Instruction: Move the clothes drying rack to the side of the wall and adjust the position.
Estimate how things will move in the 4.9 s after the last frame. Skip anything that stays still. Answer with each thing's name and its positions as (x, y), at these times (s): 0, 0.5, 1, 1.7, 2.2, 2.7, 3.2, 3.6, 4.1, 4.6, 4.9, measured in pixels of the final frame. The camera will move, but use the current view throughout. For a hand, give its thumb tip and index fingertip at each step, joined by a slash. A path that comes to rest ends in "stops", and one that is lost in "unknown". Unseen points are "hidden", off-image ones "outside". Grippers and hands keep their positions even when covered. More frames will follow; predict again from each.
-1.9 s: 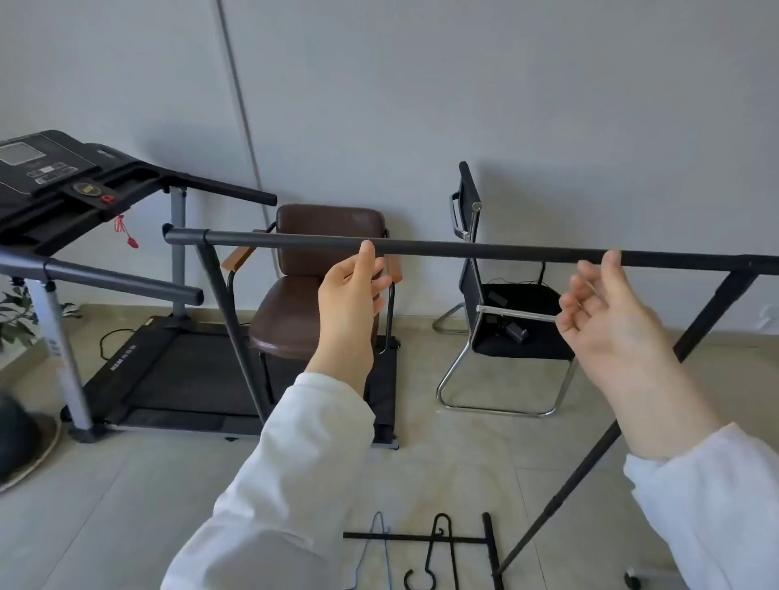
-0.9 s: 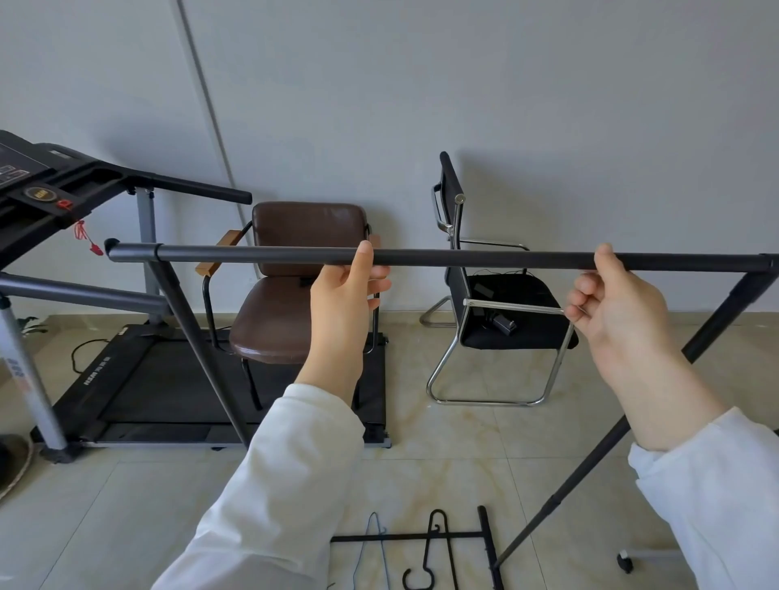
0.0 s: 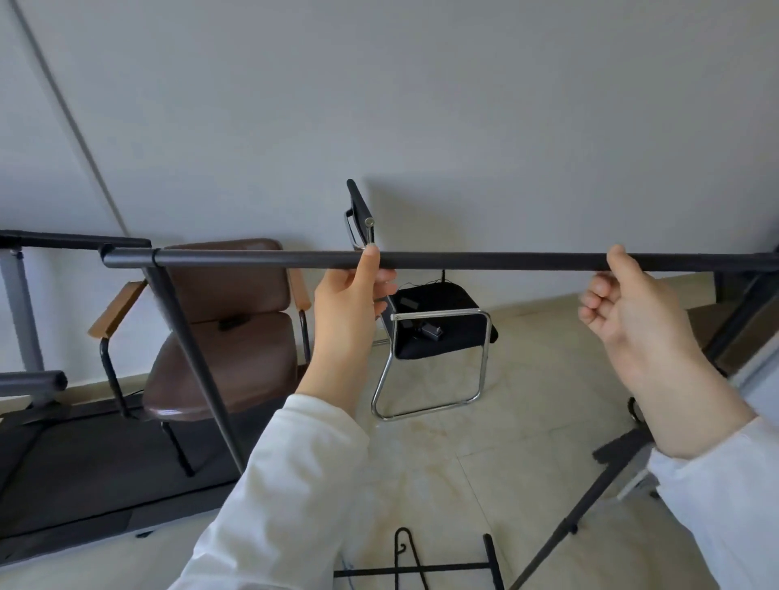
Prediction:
black clothes drying rack: (469, 260) (680, 308) outside hidden hidden hidden hidden hidden hidden hidden hidden
left hand: (370, 240)/(382, 261) (580, 266)/(594, 294) outside unknown
right hand: (610, 244)/(606, 271) outside unknown

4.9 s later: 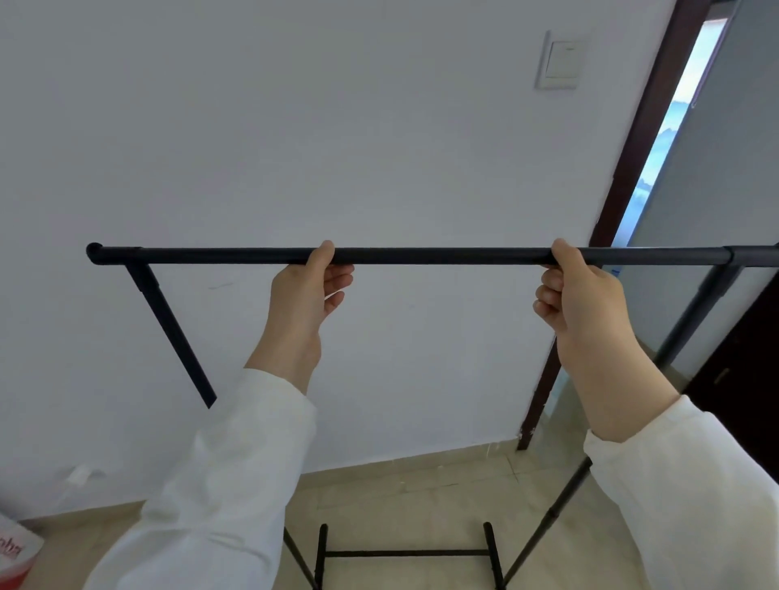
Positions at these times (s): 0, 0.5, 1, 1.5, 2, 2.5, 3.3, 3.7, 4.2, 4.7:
black clothes drying rack: (432, 255) (393, 220) (356, 212) (342, 213) (334, 216) (323, 220) (314, 223) (325, 222) (352, 230) (333, 221)
left hand: (329, 240)/(342, 255) (318, 211)/(329, 221) (296, 206)/(307, 215) (291, 205)/(301, 214) (285, 211)/(293, 217) (273, 215)/(280, 220) (296, 243)/(308, 253) (445, 211)/(443, 200) (501, 248)/(491, 242) (479, 224)/(472, 222)
right hand: (554, 240)/(544, 259) (498, 218)/(484, 231) (459, 213)/(446, 223) (449, 218)/(435, 229) (435, 221)/(420, 233) (420, 224)/(407, 238) (419, 234)/(408, 253) (490, 320)/(488, 331) (523, 342)/(529, 335) (510, 315)/(513, 309)

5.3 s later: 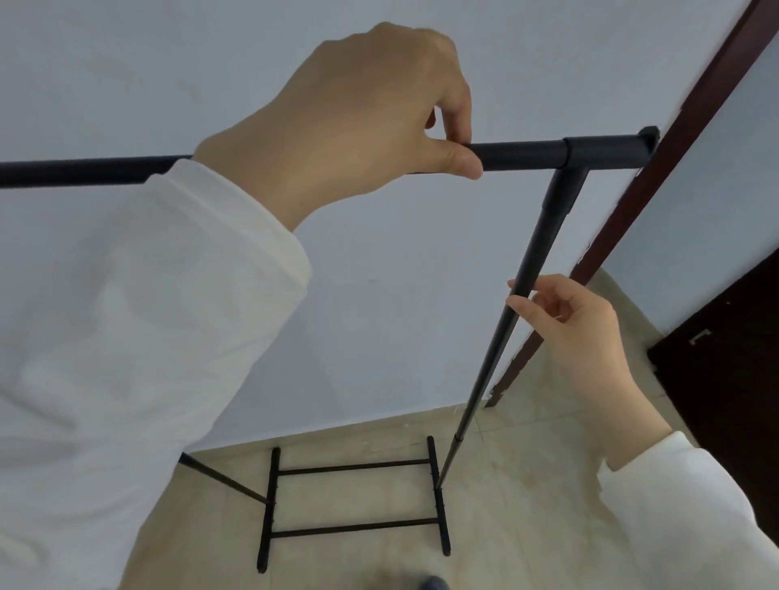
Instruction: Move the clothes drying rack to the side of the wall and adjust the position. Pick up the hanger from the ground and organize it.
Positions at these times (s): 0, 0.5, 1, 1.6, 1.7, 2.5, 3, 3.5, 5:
black clothes drying rack: (158, 168) (210, 167) (236, 164) (223, 169) (206, 162) (206, 162) (206, 162) hidden hidden
left hand: (488, 152)/(462, 141) (527, 137)/(499, 132) (537, 140)/(512, 136) (527, 147)/(518, 130) (526, 145)/(524, 106) (26, 528)/(24, 509) unknown
right hand: (509, 293)/(512, 283) (523, 261)/(525, 255) (529, 257)/(531, 250) (534, 259)/(532, 252) (541, 259)/(551, 247) (248, 420)/(254, 427) unknown

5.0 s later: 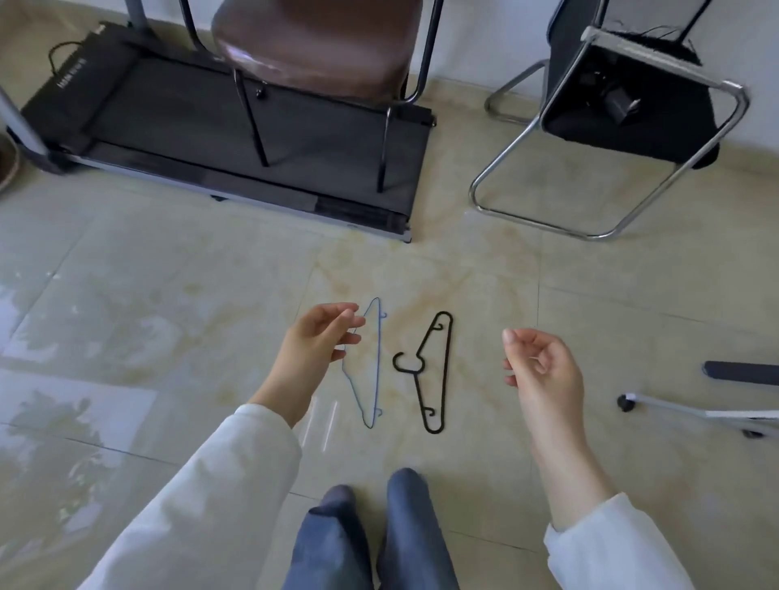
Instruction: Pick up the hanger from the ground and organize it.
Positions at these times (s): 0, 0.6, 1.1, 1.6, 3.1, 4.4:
blue wire hanger: (363, 362) (363, 362) (363, 362) (363, 361) (412, 329) outside
black plastic hanger: (431, 370) (431, 370) (431, 370) (432, 371) (426, 332) outside
left hand: (348, 309)/(359, 305) (347, 340)/(348, 344) (346, 362)/(343, 364) (345, 363)/(344, 365) (422, 315)/(416, 319) outside
right hand: (503, 329)/(511, 335) (433, 359)/(440, 363) (413, 371)/(421, 373) (412, 376)/(417, 379) (421, 325)/(424, 323) outside

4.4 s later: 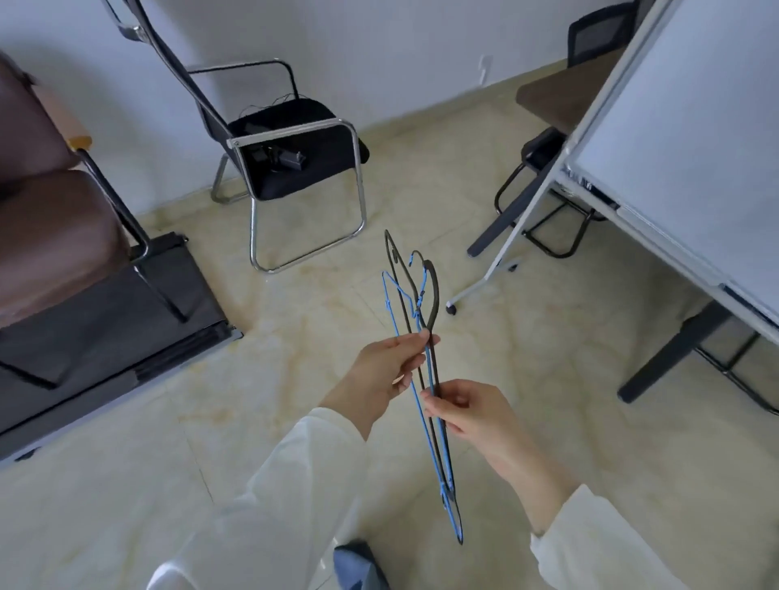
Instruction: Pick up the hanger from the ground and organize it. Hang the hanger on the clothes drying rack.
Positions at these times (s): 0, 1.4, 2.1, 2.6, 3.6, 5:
blue wire hanger: (425, 389) outside hidden hidden hidden hidden
black plastic hanger: (431, 371) outside hidden hidden hidden hidden
left hand: (430, 332)/(435, 341) outside unknown
right hand: (422, 395)/(420, 400) outside unknown

